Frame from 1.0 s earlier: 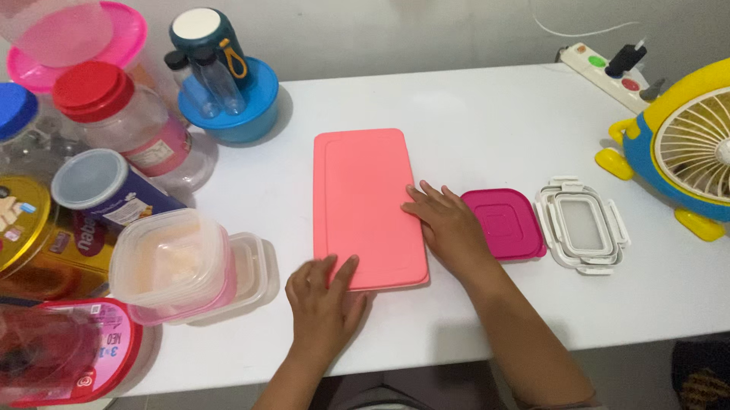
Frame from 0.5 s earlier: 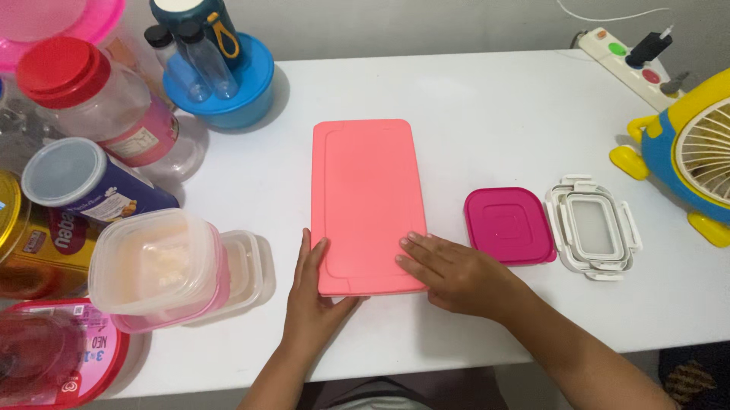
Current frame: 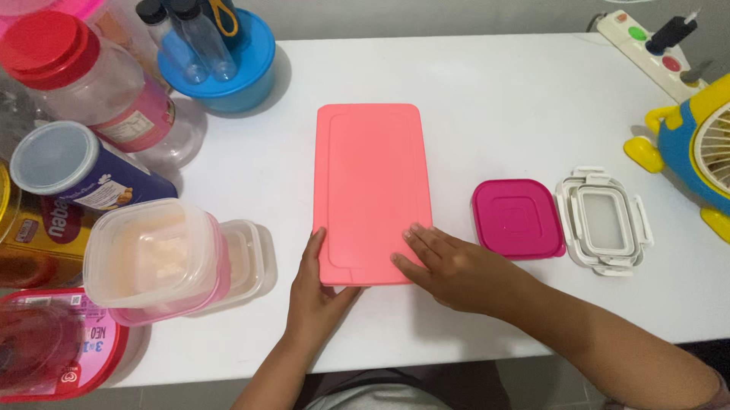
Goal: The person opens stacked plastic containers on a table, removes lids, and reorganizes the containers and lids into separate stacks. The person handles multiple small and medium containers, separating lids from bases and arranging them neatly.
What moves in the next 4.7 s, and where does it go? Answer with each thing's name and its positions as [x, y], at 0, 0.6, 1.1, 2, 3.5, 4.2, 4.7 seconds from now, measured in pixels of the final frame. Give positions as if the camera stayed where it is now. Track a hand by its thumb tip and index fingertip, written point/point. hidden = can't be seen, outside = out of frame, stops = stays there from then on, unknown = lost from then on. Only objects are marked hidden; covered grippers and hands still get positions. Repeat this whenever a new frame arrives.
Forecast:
rectangular container with coral-pink lid: [373, 194] [371, 194] [369, 194] [369, 191] [378, 191] [390, 196] [366, 193]
left hand: [362, 283]/[319, 227] [363, 280]/[300, 227] [359, 279]/[302, 226] [358, 276]/[311, 221] [355, 288]/[334, 245] [327, 192]/[318, 177] [345, 237]/[315, 214]
right hand: [427, 272]/[401, 252] [411, 267]/[402, 254] [413, 266]/[400, 254] [358, 281]/[340, 267] [356, 280]/[366, 286] [433, 195]/[446, 162] [412, 155]/[392, 136]

